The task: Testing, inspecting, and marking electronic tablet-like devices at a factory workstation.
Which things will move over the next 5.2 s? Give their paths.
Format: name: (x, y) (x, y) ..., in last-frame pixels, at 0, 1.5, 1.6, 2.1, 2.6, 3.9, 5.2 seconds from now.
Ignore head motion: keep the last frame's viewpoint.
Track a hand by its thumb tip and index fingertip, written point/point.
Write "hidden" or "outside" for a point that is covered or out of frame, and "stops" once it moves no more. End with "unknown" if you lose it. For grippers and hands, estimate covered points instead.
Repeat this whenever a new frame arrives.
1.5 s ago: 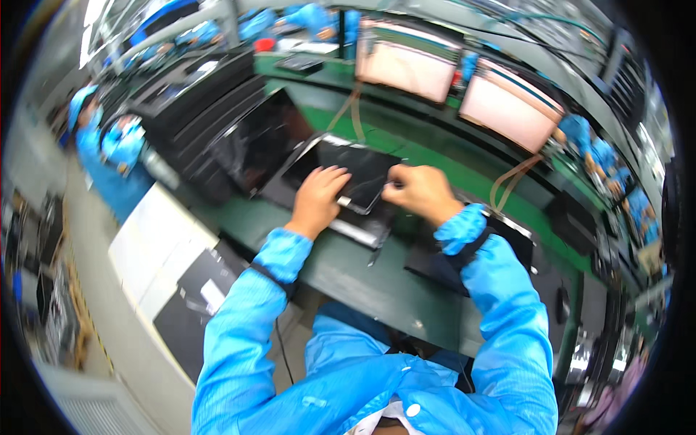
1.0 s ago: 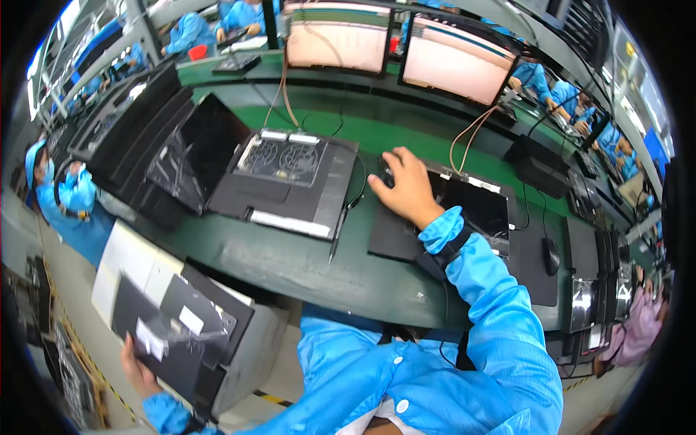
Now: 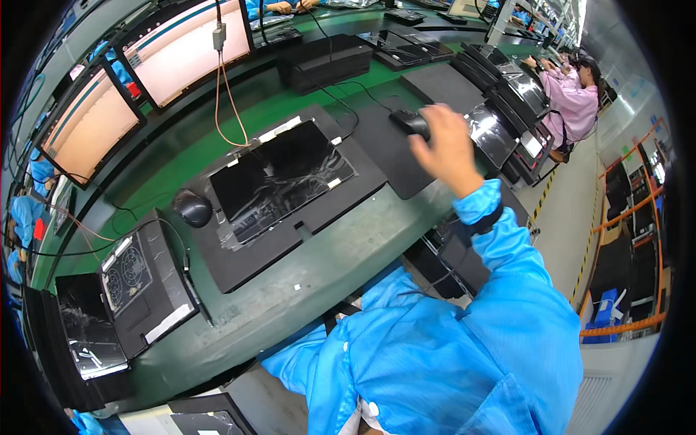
gray tablet in protective film: (493, 133) (242, 394) (248, 390) (235, 388) (173, 398) (127, 290) (133, 278)
black marker pen: (198, 299) (198, 299) (198, 299) (198, 299) (198, 299) (198, 299) (220, 340)
black cable with plug: (187, 272) (174, 301) (174, 321) (210, 373) (188, 385) hidden (155, 264)
left hand: outside/(191, 434) (244, 430)/(231, 421) (248, 429)/(235, 419) (240, 412)/(237, 412) (182, 413)/(172, 403) (119, 301)/(122, 286) (150, 296)/(116, 294)
right hand: (417, 141)/(427, 117) (194, 292)/(184, 290) (194, 309)/(181, 307) (237, 351)/(211, 358) (212, 375)/(196, 370) (167, 300)/(150, 290) (227, 336)/(214, 338)

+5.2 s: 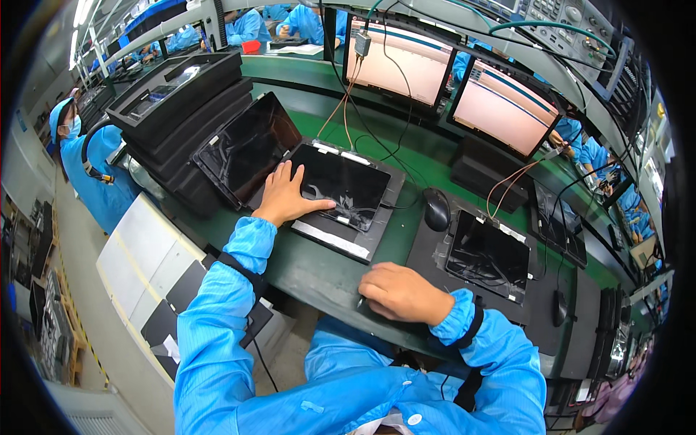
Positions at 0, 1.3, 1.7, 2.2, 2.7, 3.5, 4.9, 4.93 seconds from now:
gray tablet in protective film: (165, 339) (165, 339) (165, 339) (165, 339) (165, 339) (124, 281) (133, 290) (133, 290)
gray tablet in protective film: (189, 291) (189, 291) (189, 291) (189, 291) (189, 291) (147, 245) stops
black foam tray: (187, 313) (187, 313) (187, 313) (187, 313) (187, 313) (144, 264) stops
black foam tray: (585, 324) (585, 324) (585, 324) (585, 324) (585, 324) (585, 324) (576, 365) (577, 365)
black marker pen: (363, 298) (211, 305) (215, 309) (182, 353) (193, 335) (391, 272) (398, 256) (398, 256)
left hand: (329, 206)/(296, 167) (210, 370)/(195, 361) (214, 377)/(198, 367) (218, 373)/(203, 367) (230, 377)/(203, 358) (148, 296)/(135, 278) (396, 318)/(397, 315) (399, 323)/(401, 318)
right hand: (371, 302)/(365, 293) (202, 314)/(205, 311) (207, 315)/(210, 314) (178, 360)/(177, 356) (182, 341)/(181, 341) (379, 293)/(392, 300) (548, 402)/(550, 396) (546, 405)/(547, 398)

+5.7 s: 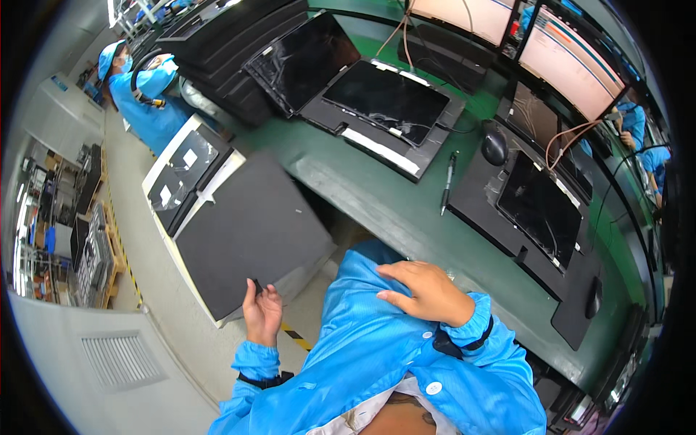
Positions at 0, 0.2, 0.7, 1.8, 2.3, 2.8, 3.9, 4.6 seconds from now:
black foam tray: (252, 234) (241, 241) (247, 234) (276, 235) stops
left hand: (246, 280)/(258, 276) (240, 269)/(259, 268) (305, 245)/(289, 212) (460, 275)/(467, 265) (464, 273)/(464, 267) (465, 272)/(463, 268) (469, 267)/(464, 264) (514, 271)/(535, 240)
right hand: (380, 297)/(378, 266) (399, 303)/(397, 283) (460, 295)/(462, 283) (486, 280)/(485, 286) (474, 285)/(477, 288) (471, 291)/(476, 291) (476, 291)/(480, 289) (575, 245)/(580, 239)

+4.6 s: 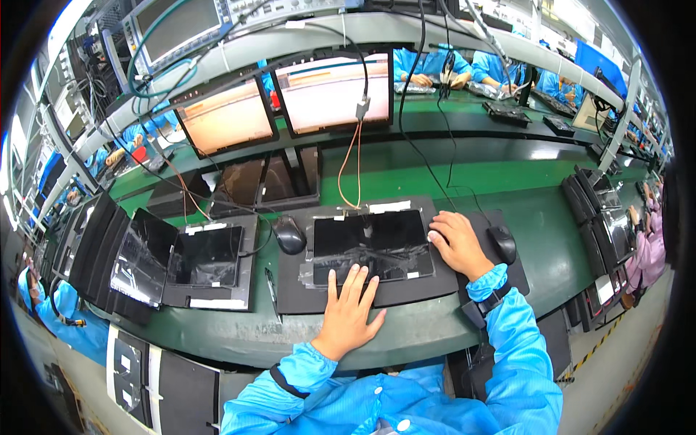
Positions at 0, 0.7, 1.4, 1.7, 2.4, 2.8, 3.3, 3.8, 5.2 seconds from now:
gray tablet in protective film: (372, 247) (372, 247) (372, 247) (372, 247) (164, 324) (188, 387) (183, 385) stops
gray tablet in protective film: hidden hidden hidden hidden hidden hidden (619, 229) (619, 229) (354, 315)
black cable with white plug: (431, 238) (431, 238) (432, 238) (433, 237) (425, 284) (425, 284) (425, 284) (425, 284) hidden
left hand: (383, 311)/(376, 277) (387, 312)/(379, 277) (383, 313)/(376, 279) (396, 302)/(383, 268) (192, 368)/(185, 359) (187, 404)/(181, 395) (259, 355)/(257, 356) (383, 356)/(381, 354) (335, 338)/(343, 319)
right hand: (431, 236)/(435, 226) (437, 237)/(436, 221) (434, 245)/(432, 230) (435, 241)/(436, 234) (454, 243)/(454, 212) (490, 233)/(497, 214) (493, 247)/(501, 226) (503, 240)/(514, 221) (438, 287)/(438, 264)

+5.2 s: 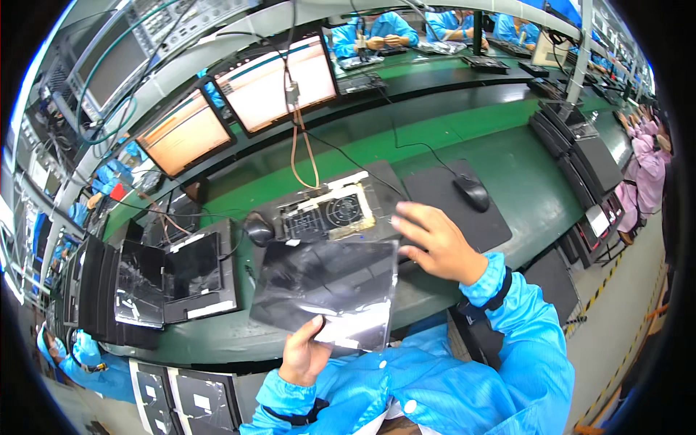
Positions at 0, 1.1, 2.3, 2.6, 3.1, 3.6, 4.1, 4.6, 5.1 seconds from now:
gray tablet in protective film: (193, 268) (193, 268) (193, 268) (193, 268) (193, 268) (193, 268) (161, 293) (174, 370) outside
gray tablet in protective film: (326, 291) (259, 311) (337, 226) (333, 224) stops
black cable with plug: (225, 257) (225, 257) (225, 257) (225, 257) (225, 257) (230, 251) (183, 269) (214, 328) (210, 289)
black cable with white plug: hidden (320, 305) (380, 220) (393, 200) stops
left hand: (315, 317)/(320, 298) (261, 338)/(262, 320) (321, 274)/(294, 237) (322, 269)/(300, 240) (325, 262)/(302, 233) (225, 297)/(197, 278) (162, 316)/(155, 302) (189, 389)/(177, 374) outside
right hand: (406, 248)/(398, 225) (330, 310)/(323, 301) (393, 237)/(401, 211) (393, 243)/(390, 218) (389, 243)/(391, 221) (233, 257)/(230, 247) (197, 255)/(195, 232) (205, 348)/(193, 328) (256, 239)/(253, 217)

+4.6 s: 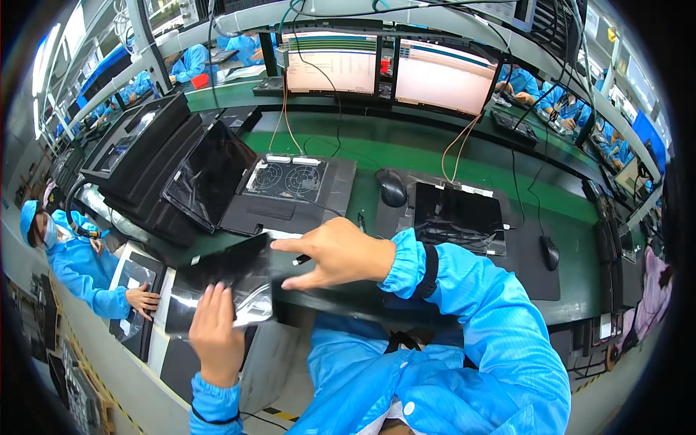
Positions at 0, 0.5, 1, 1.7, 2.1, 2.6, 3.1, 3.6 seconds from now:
gray tablet in protective film: (221, 286) (192, 390) (188, 386) hidden hidden (190, 379) stops
gray tablet in protective film: hidden hidden hidden (629, 241) (627, 244) (616, 236) (555, 224) (250, 265)
black cable with plug: (301, 260) (311, 217) stops
left hand: (226, 315)/(223, 292) (169, 388)/(178, 387) (163, 385)/(176, 384) (244, 317)/(231, 314) (450, 337)/(465, 300) (460, 346)/(465, 306) (502, 338)/(507, 279) (250, 291)/(247, 275)
right hand: (297, 278)/(290, 250) (378, 195)/(385, 174) (378, 196)/(381, 175) (566, 226)/(575, 215) (617, 256)/(628, 252) (625, 242)/(628, 240) (605, 217)/(599, 214) (315, 209)/(312, 194)

